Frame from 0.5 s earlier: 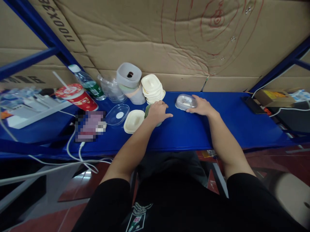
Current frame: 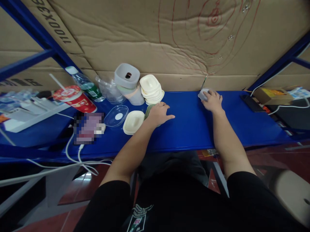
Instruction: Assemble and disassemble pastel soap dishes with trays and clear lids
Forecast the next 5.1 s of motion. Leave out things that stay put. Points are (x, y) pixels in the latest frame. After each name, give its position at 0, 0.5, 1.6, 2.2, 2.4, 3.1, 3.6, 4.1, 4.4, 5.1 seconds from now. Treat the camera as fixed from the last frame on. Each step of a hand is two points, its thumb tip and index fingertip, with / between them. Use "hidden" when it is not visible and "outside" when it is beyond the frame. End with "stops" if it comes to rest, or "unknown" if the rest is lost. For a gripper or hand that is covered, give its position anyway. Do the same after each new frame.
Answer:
gray soap dish: (204, 96) (220, 98) stops
clear plastic lid: (204, 94) (221, 96) stops
green soap dish: (148, 111) (165, 112) (179, 102) (179, 99) (181, 100) (175, 116) (173, 119) stops
cream soap tray: (134, 122) (134, 122) (156, 115) (174, 120) (174, 120) (174, 120) hidden hidden hidden hidden
clear plastic lid: (116, 116) (116, 116) (116, 116) (116, 116) (116, 116) (116, 116) (116, 116) (117, 116) (149, 119) (152, 118)
left hand: (174, 116)/(170, 109) (181, 126)/(181, 122) (181, 132)/(180, 119) (179, 113)/(177, 107) (175, 112)/(175, 97) (170, 128)/(168, 107) (172, 131)/(166, 115) (156, 111)/(144, 114) (160, 114)/(164, 110) (156, 110)/(158, 109)
right hand: (201, 101)/(203, 93) (178, 109)/(171, 107) (181, 105)/(185, 100) (183, 104)/(184, 102) (189, 94)/(189, 100) (178, 108)/(176, 110) (176, 111)/(173, 111) stops

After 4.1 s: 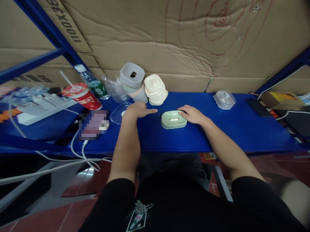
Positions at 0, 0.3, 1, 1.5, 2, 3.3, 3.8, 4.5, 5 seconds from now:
green soap dish: (173, 120) (174, 120) (174, 120) (174, 121) (174, 121) (173, 117) (198, 98) (219, 103) (215, 101)
clear plastic lid: (121, 114) (151, 119) (154, 118) (172, 109) (178, 108) (174, 114) (199, 96) (219, 101) (216, 99)
left hand: (158, 111)/(147, 114) (163, 114)/(167, 110) (159, 110)/(161, 110) (174, 104)/(175, 100) (174, 99)/(170, 100) (169, 113)/(163, 118) (175, 112)/(167, 112) (159, 98)/(153, 86) (157, 96)/(156, 93)
right hand: (179, 112)/(176, 111) (179, 113)/(176, 111) (179, 112)/(177, 110) (174, 126)/(175, 94) (179, 126)/(175, 97) (175, 127)/(172, 104) (192, 103)/(201, 93) (198, 97)/(202, 91) (192, 99)/(195, 95)

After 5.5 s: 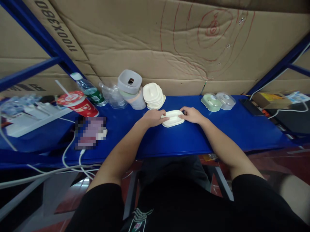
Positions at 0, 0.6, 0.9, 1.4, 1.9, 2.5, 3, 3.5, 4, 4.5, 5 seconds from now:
gray soap dish: (130, 81) (130, 80) (130, 74) (175, 107) (173, 119) stops
clear plastic lid: (112, 93) (112, 93) (112, 93) (112, 93) (112, 93) (112, 93) (111, 93) (99, 68) (177, 104) (173, 114) (173, 117)
left hand: (168, 117)/(164, 115) (140, 94)/(131, 85) (137, 92)/(130, 85) (166, 118)/(166, 111) (165, 128)/(169, 115) (117, 89)/(106, 80) (119, 91)/(112, 90) (138, 87)/(129, 82) (162, 102)/(163, 109) (164, 109)/(163, 109) (165, 114)/(163, 117)
right hand: (179, 116)/(179, 112) (179, 119)/(178, 113) (178, 119)/(177, 112) (188, 98)/(184, 107) (181, 114)/(180, 115) (179, 113)/(177, 111) (179, 114)/(178, 112) (179, 110)/(180, 106) (187, 107)/(185, 101) (177, 110)/(186, 121) (178, 113)/(187, 123)

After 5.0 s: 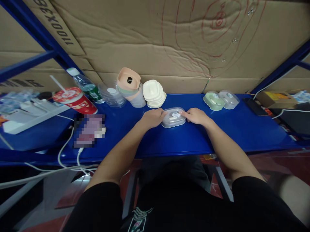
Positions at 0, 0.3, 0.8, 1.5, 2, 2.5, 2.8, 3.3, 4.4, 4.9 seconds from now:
gray soap dish: (173, 119) (174, 118) (193, 102) (205, 101) stops
clear plastic lid: (174, 116) (174, 115) (193, 99) (205, 98) stops
cream soap tray: (152, 90) (152, 90) (152, 90) (157, 87) (170, 119) (170, 119) (170, 119) (169, 120) hidden hidden
peach soap dish: (129, 79) (129, 79) (129, 79) (129, 79) (129, 79) (129, 79) (127, 78) (167, 93) (170, 119) (170, 119)
left hand: (166, 112)/(163, 115) (166, 111)/(164, 115) (168, 111)/(163, 105) (157, 101)/(154, 95) (168, 119)/(163, 121) (133, 93)/(126, 84) (131, 90)/(127, 87) (161, 100)/(154, 100) (149, 98)/(146, 97) (119, 98)/(117, 96)
right hand: (178, 112)/(188, 122) (179, 110)/(184, 109) (188, 105)/(193, 98) (183, 107)/(186, 99) (178, 117)/(178, 112) (177, 119)/(177, 109) (177, 119)/(177, 112) (181, 106)/(185, 93) (176, 111)/(176, 109) (174, 115)/(175, 113)

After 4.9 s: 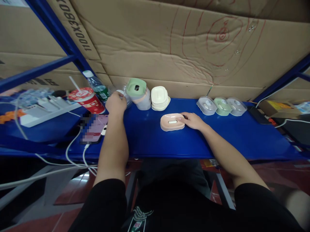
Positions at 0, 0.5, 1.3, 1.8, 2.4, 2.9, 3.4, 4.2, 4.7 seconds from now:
peach soap dish: (172, 122) (173, 122) (172, 124) (174, 122) (173, 119) (195, 104) stops
clear plastic lid: (119, 94) (138, 101) (174, 114) (174, 119) (173, 115) (195, 102) stops
cream soap tray: (159, 95) (159, 95) (159, 95) (159, 95) (159, 95) (160, 95) (178, 108) (172, 121) (172, 124)
green soap dish: (136, 88) (136, 88) (136, 88) (136, 88) (136, 88) (136, 88) (136, 88) (136, 87) (160, 80)
right hand: (177, 118)/(178, 117) (179, 115)/(180, 110) (182, 110)/(185, 121) (178, 114)/(185, 125) (176, 124)/(173, 114) (179, 116)/(178, 111) (188, 107)/(187, 99) (178, 124)/(178, 118) (180, 118)/(181, 111)

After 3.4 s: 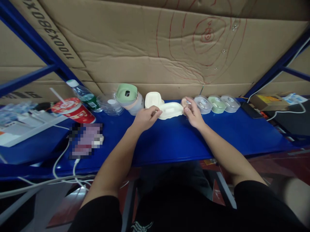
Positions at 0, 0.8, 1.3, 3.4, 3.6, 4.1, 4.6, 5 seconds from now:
cream soap tray: (170, 111) (167, 124) (167, 127) hidden hidden hidden hidden hidden
green soap dish: (126, 93) (126, 93) (149, 84) (165, 125) stops
clear plastic lid: (110, 103) (110, 103) (110, 103) hidden (153, 97) (169, 118) (166, 123) (166, 123)
left hand: (160, 112)/(159, 113) (132, 105)/(127, 100) (144, 105)/(138, 101) unknown
right hand: (182, 109)/(180, 100) (173, 126)/(173, 121) (174, 121)/(175, 113) (175, 118)/(177, 118) (177, 114)/(180, 102) (176, 111)/(177, 114) (171, 117)/(171, 118) (171, 118)/(171, 119)

